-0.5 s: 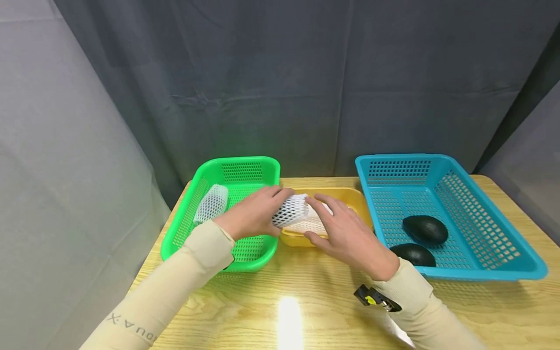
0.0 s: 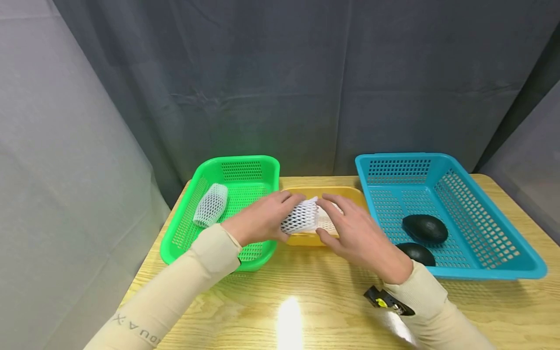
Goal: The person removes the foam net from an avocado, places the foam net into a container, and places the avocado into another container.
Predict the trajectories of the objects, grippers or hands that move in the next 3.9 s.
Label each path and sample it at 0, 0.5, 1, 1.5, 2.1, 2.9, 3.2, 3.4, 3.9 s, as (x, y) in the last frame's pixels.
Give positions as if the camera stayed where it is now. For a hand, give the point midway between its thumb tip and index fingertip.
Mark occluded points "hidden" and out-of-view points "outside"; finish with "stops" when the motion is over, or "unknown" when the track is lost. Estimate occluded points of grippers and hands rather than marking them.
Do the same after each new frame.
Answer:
avocado in white foam net: (297, 218) (308, 226) (312, 241) (317, 252) (320, 267) (322, 271) stops
left hand: (305, 218) (314, 227) (321, 239) (325, 250) (328, 263) (328, 267) stops
right hand: (324, 215) (335, 218) (340, 228) (341, 244) (341, 258) (341, 263) (342, 263) (343, 265) (344, 267)

